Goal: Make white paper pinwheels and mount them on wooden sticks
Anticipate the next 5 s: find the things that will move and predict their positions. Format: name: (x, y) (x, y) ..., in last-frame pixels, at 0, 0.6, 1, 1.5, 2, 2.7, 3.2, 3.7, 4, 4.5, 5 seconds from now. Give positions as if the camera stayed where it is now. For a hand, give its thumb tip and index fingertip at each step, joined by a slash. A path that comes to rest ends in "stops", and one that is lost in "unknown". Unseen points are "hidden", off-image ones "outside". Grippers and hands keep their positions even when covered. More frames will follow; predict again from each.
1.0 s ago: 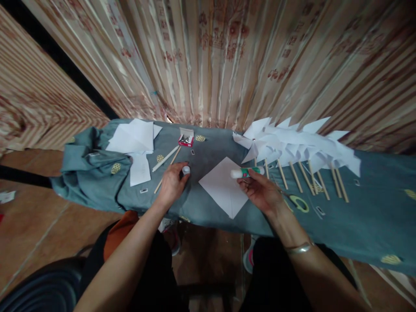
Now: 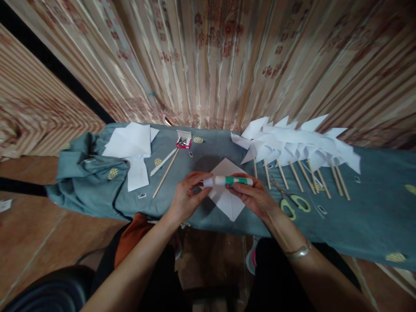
green and white glue stick: (234, 181) (233, 183) (230, 186) (224, 191) (213, 190) (191, 175) stops
white glue stick cap: (209, 182) (210, 184) (208, 188) (203, 195) (195, 193) (178, 182) stops
white paper square for a pinwheel: (229, 190) (229, 190) (229, 190) (229, 190) (229, 190) (230, 185) (230, 183) stops
left hand: (211, 188)/(214, 177) (212, 189)/(215, 180) (212, 193)/(216, 183) (209, 199)/(212, 189) (203, 195)/(203, 188) (222, 212)/(229, 204) (224, 205)/(228, 203) (222, 195)/(224, 193) stops
right hand: (234, 185)/(234, 176) (231, 188)/(232, 179) (228, 192)/(229, 182) (221, 197)/(222, 188) (223, 197)/(222, 185) (241, 205)/(232, 200) (239, 208)/(233, 200) (239, 202)/(233, 197) (241, 205)/(231, 193) (241, 203)/(229, 189) (239, 201)/(227, 187)

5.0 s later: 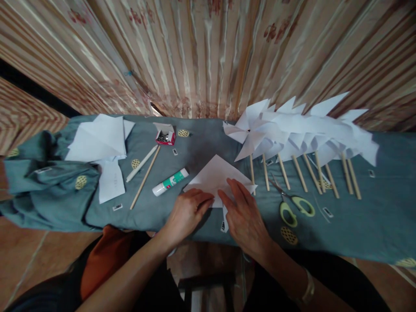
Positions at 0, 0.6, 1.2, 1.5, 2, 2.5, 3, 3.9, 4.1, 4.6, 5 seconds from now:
white paper square for a pinwheel: (218, 185) (219, 184) (217, 189) (216, 191) (216, 198) (229, 210) (227, 207) (224, 204) stops
left hand: (212, 200)/(214, 201) (216, 207)/(219, 202) (204, 203)/(210, 198) (213, 217)/(220, 208) (221, 230)/(222, 224) (226, 247)/(227, 243) (213, 240)/(218, 234) (212, 237)/(227, 230) stops
right hand: (232, 208)/(218, 192) (229, 204)/(216, 192) (246, 199)/(235, 183) (247, 198)/(237, 182) (257, 208)/(244, 195) (263, 239)/(249, 226) (243, 234)/(237, 236) (229, 213)/(228, 216) (229, 213)/(228, 215) (228, 212)/(229, 215) (228, 212)/(227, 212)

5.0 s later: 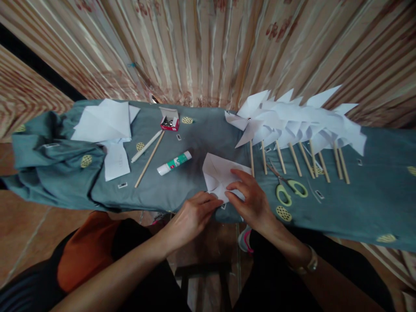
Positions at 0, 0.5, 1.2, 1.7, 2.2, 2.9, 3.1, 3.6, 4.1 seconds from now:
white paper square for a pinwheel: (224, 183) (222, 182) (222, 183) (221, 180) (216, 181) (209, 177) (210, 178) (216, 188) (218, 186)
left hand: (215, 209)/(225, 204) (215, 209)/(226, 203) (217, 210)/(226, 204) (220, 208)/(226, 206) (202, 200)/(210, 196) (221, 206)/(224, 198) (219, 207)/(222, 203) (208, 215)/(214, 212) (217, 216)/(222, 212)
right hand: (227, 191)/(226, 191) (228, 191)/(221, 188) (232, 195)/(219, 188) (228, 192)/(217, 188) (244, 179)/(234, 166) (245, 183)/(236, 174) (256, 188)/(243, 177) (248, 208)/(231, 198) (255, 206)/(238, 197)

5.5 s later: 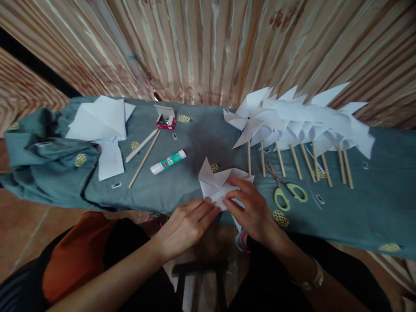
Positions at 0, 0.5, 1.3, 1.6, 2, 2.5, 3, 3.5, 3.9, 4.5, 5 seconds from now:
left hand: (211, 218)/(220, 209) (212, 218)/(220, 209) (211, 217)/(220, 209) (212, 216)/(220, 208) (212, 215)/(220, 208) (214, 214)/(220, 207) (198, 215)/(207, 209) (187, 197)/(197, 187) (206, 191)/(208, 192) (216, 187)/(217, 189) (216, 187)/(217, 189)
right hand: (227, 198)/(225, 202) (226, 197)/(226, 200) (229, 199)/(225, 198) (233, 199)/(222, 196) (234, 199)/(220, 192) (232, 197)/(219, 192) (232, 197)/(220, 192) (230, 197)/(219, 193) (232, 199)/(220, 191) stops

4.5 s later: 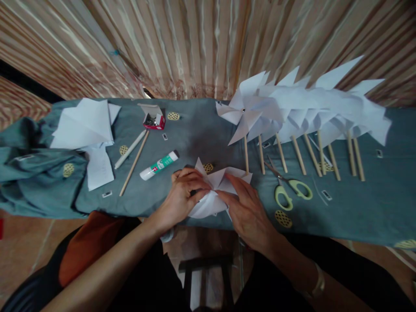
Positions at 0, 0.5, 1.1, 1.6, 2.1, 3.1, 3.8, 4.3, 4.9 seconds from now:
white paper square for a pinwheel: (215, 191) (215, 190) (215, 189) (214, 190) (213, 191) (216, 191) (224, 191) (224, 191) (220, 191)
left hand: (211, 190)/(213, 192) (211, 190)/(212, 191) (210, 188)/(213, 187) (210, 190)/(213, 188) (202, 187)/(206, 180) (210, 199)/(218, 198) stops
right hand: (231, 202)/(216, 192) (230, 202)/(217, 192) (231, 202)/(218, 191) (231, 202)/(217, 194) (230, 200)/(215, 194) (231, 199)/(214, 193) (249, 187)/(251, 184) (248, 186)/(250, 188) (230, 198)/(222, 197)

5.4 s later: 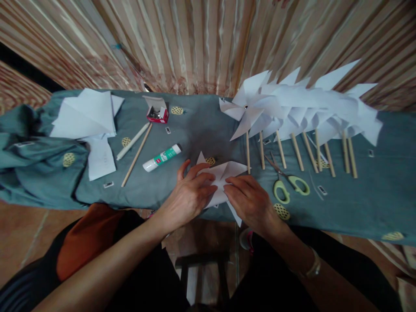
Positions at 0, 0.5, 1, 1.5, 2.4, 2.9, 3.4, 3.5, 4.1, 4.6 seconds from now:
white paper square for a pinwheel: (220, 184) (220, 183) (218, 183) (218, 184) (219, 184) (218, 183) (215, 183) (212, 184) (210, 185) (210, 187)
left hand: (213, 193)/(218, 192) (212, 193)/(218, 192) (213, 193)/(219, 191) (212, 192)/(218, 190) (216, 188)/(218, 191) (215, 189)/(218, 189) (206, 184)/(215, 177) (200, 179)/(209, 172) (179, 180)/(188, 172) (162, 240)/(173, 225)
right hand: (229, 192)/(221, 191) (230, 193)/(221, 188) (229, 194)/(219, 186) (229, 194)/(218, 185) (232, 194)/(218, 185) (231, 194)/(216, 183) (230, 195)/(215, 183) (230, 194)/(215, 183) (213, 210)/(214, 186) (212, 207)/(214, 185)

